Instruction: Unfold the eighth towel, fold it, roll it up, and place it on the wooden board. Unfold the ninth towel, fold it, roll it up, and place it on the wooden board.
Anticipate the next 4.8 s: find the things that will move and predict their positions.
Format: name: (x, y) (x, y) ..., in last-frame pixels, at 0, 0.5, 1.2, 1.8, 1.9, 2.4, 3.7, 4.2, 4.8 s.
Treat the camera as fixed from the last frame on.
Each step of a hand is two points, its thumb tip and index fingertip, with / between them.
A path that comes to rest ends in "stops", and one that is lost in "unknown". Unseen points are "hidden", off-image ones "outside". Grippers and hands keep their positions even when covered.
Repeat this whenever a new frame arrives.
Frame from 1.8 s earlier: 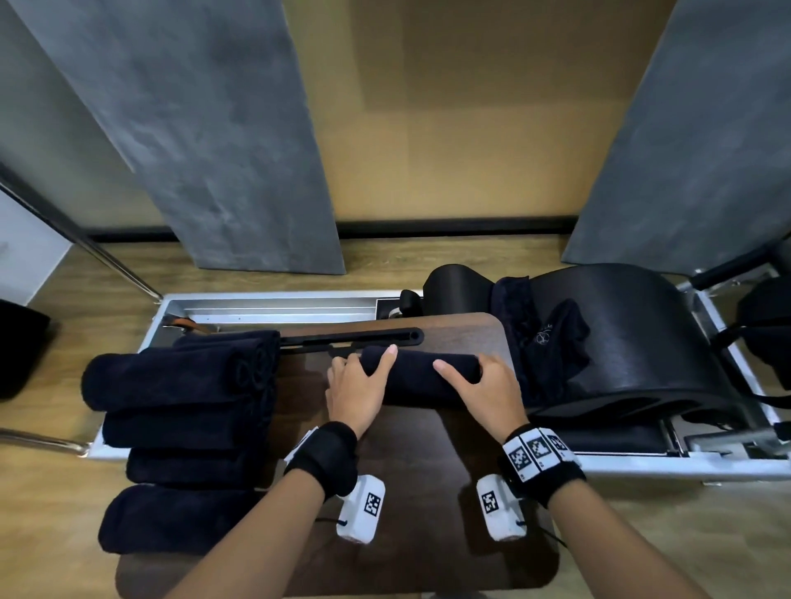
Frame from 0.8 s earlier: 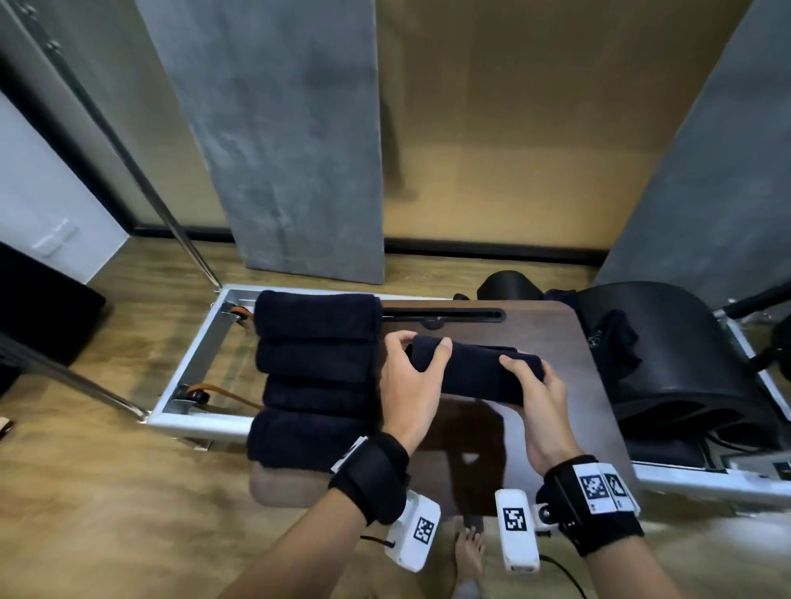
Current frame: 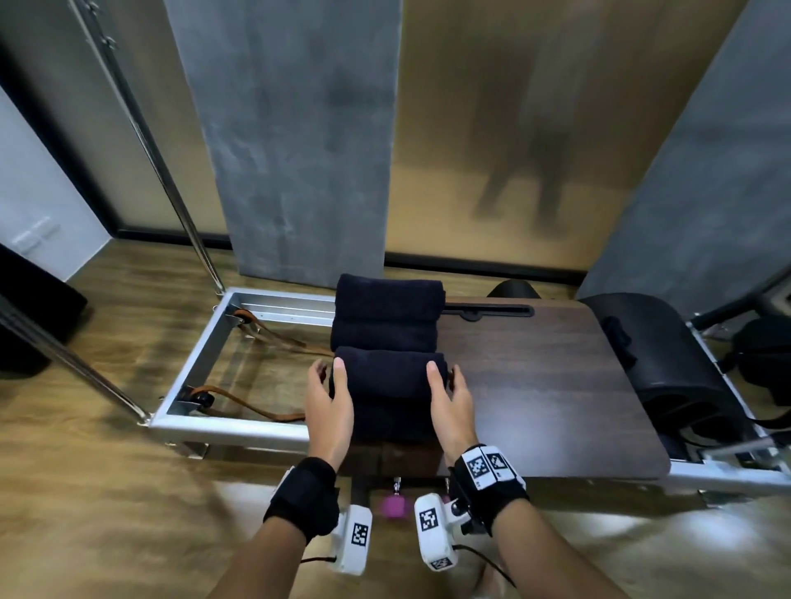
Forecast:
dark navy towel: (389, 374) (385, 373) (366, 373) stops
dark navy towel: (618, 341) (618, 341) (618, 341) (618, 341) (618, 341) (618, 341) outside outside outside
left hand: (338, 360)/(337, 360) (342, 361)/(321, 360) (638, 411)/(625, 424) (740, 399)/(735, 408) (726, 381)/(722, 389) (664, 318)/(664, 326) outside outside outside/(766, 508)
right hand: (430, 365)/(448, 362) (429, 368)/(442, 362) (639, 424)/(624, 428) (766, 425)/(756, 429) (745, 408)/(736, 411) (664, 356)/(650, 353) outside outside outside

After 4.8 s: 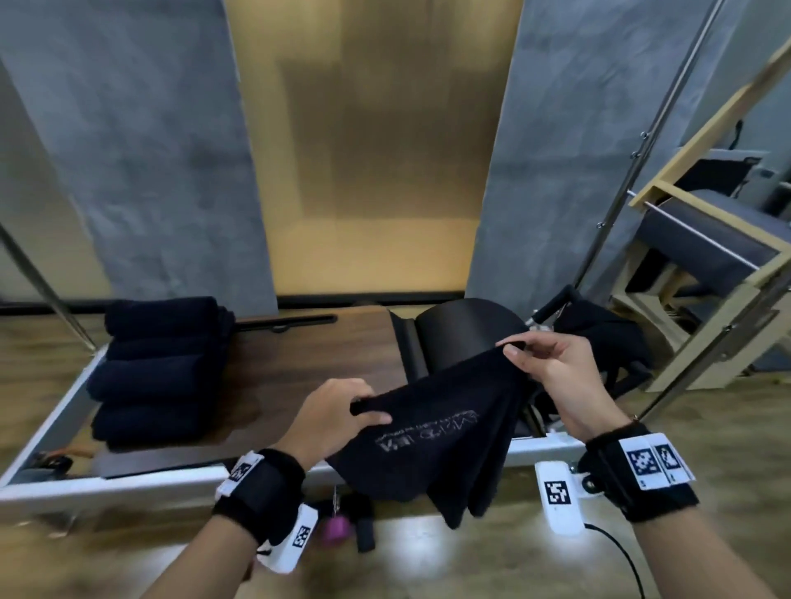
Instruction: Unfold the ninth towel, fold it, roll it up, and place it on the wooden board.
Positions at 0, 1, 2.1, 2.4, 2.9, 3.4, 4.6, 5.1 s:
dark navy towel: (439, 432) (314, 472) (324, 375) (324, 379) (315, 375) (316, 396) (314, 382) (313, 370)
left hand: (395, 414)/(375, 417) (194, 364)/(163, 376) (255, 312)/(251, 309) (272, 316)/(257, 309) (268, 388)/(269, 391) (247, 441)/(242, 444) (260, 390)/(257, 395) (290, 434)/(279, 415)
right hand: (507, 350)/(501, 345) (432, 335)/(437, 340) (372, 301)/(371, 305) (372, 307)/(376, 298) (363, 367)/(361, 366) (390, 428)/(395, 426) (364, 384)/(372, 384) (371, 412)/(369, 401)

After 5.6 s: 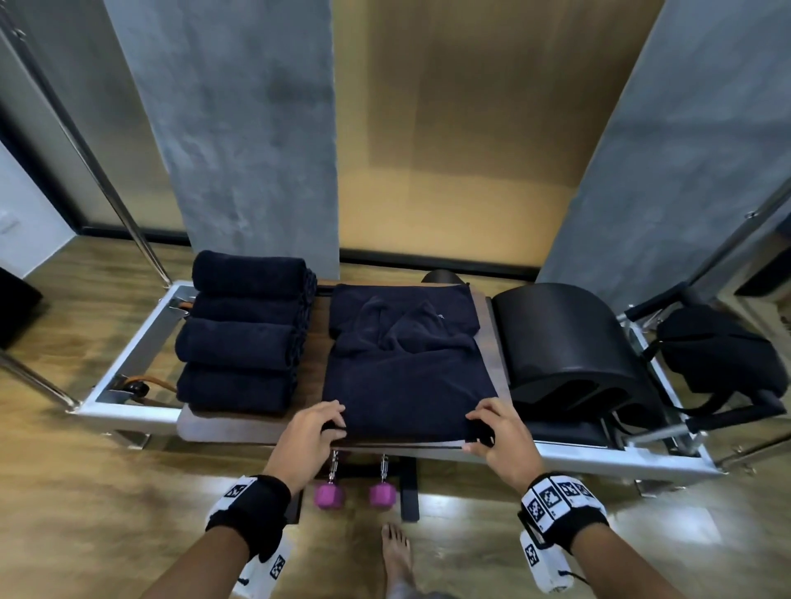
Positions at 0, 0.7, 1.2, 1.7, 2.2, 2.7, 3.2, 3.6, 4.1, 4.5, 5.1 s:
dark navy towel: (405, 364) (417, 320) (412, 323) (414, 319) (420, 291) (434, 287) (429, 309) (435, 320) (409, 325) (403, 306) (408, 371)
left hand: (337, 432)/(342, 432) (336, 292)/(340, 289) (340, 281)/(338, 284) (348, 274)/(345, 270) (342, 249)/(341, 245) (307, 223)/(298, 227) (305, 235)/(305, 232) (296, 248)/(295, 253) (292, 233)/(293, 234) (292, 322)/(299, 327) (371, 361)/(365, 368)
right hand: (462, 448)/(467, 418) (496, 295)/(493, 288) (464, 284)/(464, 283) (470, 286)/(469, 285) (510, 270)/(513, 267) (563, 218)/(568, 218) (572, 242)/(576, 236) (581, 256)/(579, 260) (546, 245)/(546, 248) (517, 333)/(514, 330) (490, 363)/(489, 371)

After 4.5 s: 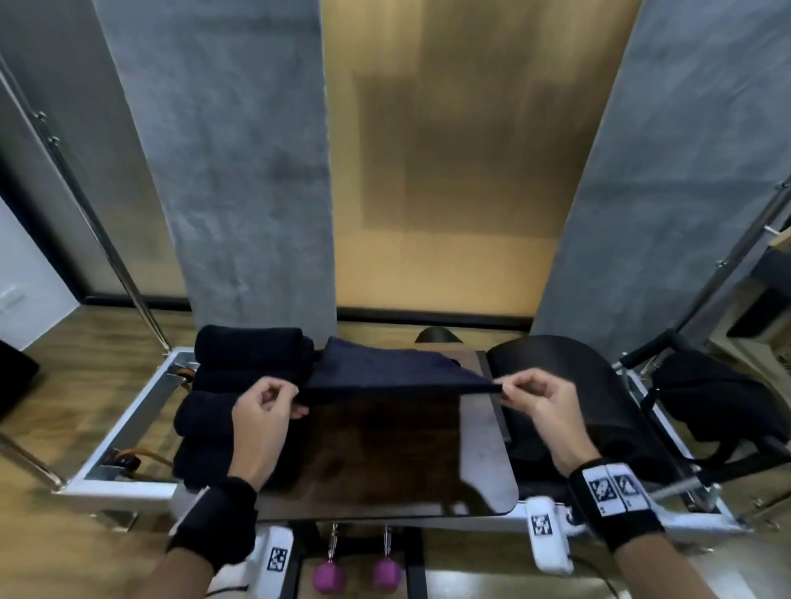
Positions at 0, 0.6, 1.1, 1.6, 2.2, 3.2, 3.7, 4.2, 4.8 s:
dark navy towel: (395, 373) (404, 436) (398, 444) (397, 443) (396, 432) (390, 426) (397, 404) (404, 402) (399, 410)
left hand: (289, 393)/(296, 398) (367, 428)/(361, 435) (391, 437)/(380, 380) (390, 437)/(381, 379) (381, 431)/(374, 409) (334, 474)/(344, 466) (341, 368)/(338, 370) (346, 366)/(334, 352) (386, 418)/(389, 413)
right hand: (505, 395)/(501, 393) (484, 424)/(484, 433) (453, 372)/(457, 386) (453, 365)/(461, 374) (456, 420)/(453, 416) (469, 478)/(459, 464) (455, 375)/(454, 369) (461, 367)/(458, 358) (450, 428)/(445, 434)

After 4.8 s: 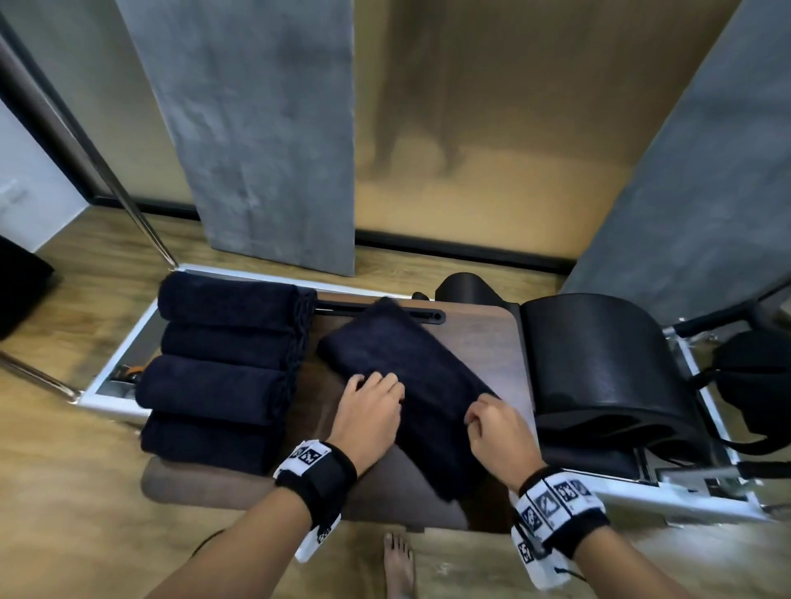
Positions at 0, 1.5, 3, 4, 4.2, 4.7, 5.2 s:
dark navy towel: (414, 393) (414, 414) (419, 392) (419, 379) (419, 374) (414, 376) (425, 359)
left hand: (397, 403)/(401, 395) (356, 463)/(360, 473) (400, 436)/(399, 418) (404, 412)/(399, 387) (400, 385)/(397, 381) (390, 364)/(392, 349) (392, 333)/(375, 339)
right hand: (475, 425)/(467, 430) (425, 524)/(429, 473) (452, 460)/(432, 439) (446, 397)/(431, 387) (426, 393)/(423, 373) (421, 373)/(415, 364) (464, 339)/(473, 347)

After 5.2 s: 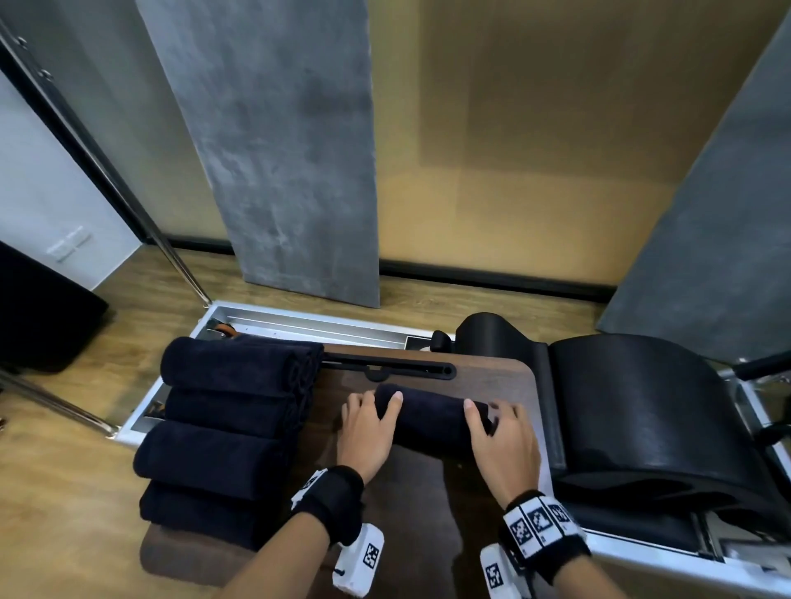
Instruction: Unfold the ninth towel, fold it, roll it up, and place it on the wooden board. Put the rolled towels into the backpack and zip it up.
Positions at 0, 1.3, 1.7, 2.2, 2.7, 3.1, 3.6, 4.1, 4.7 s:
dark navy towel: (433, 421) (197, 410) (198, 417) (200, 418) (200, 418) hidden hidden hidden hidden
left hand: (396, 394)/(381, 397) (133, 378)/(117, 374) (117, 405)/(151, 399) (83, 434)/(84, 416) (466, 543)/(468, 554) outside outside outside outside
right hand: (471, 404)/(483, 410) (250, 410)/(261, 388) (230, 428)/(253, 409) (244, 444)/(288, 409) (488, 538)/(479, 518) outside outside outside outside

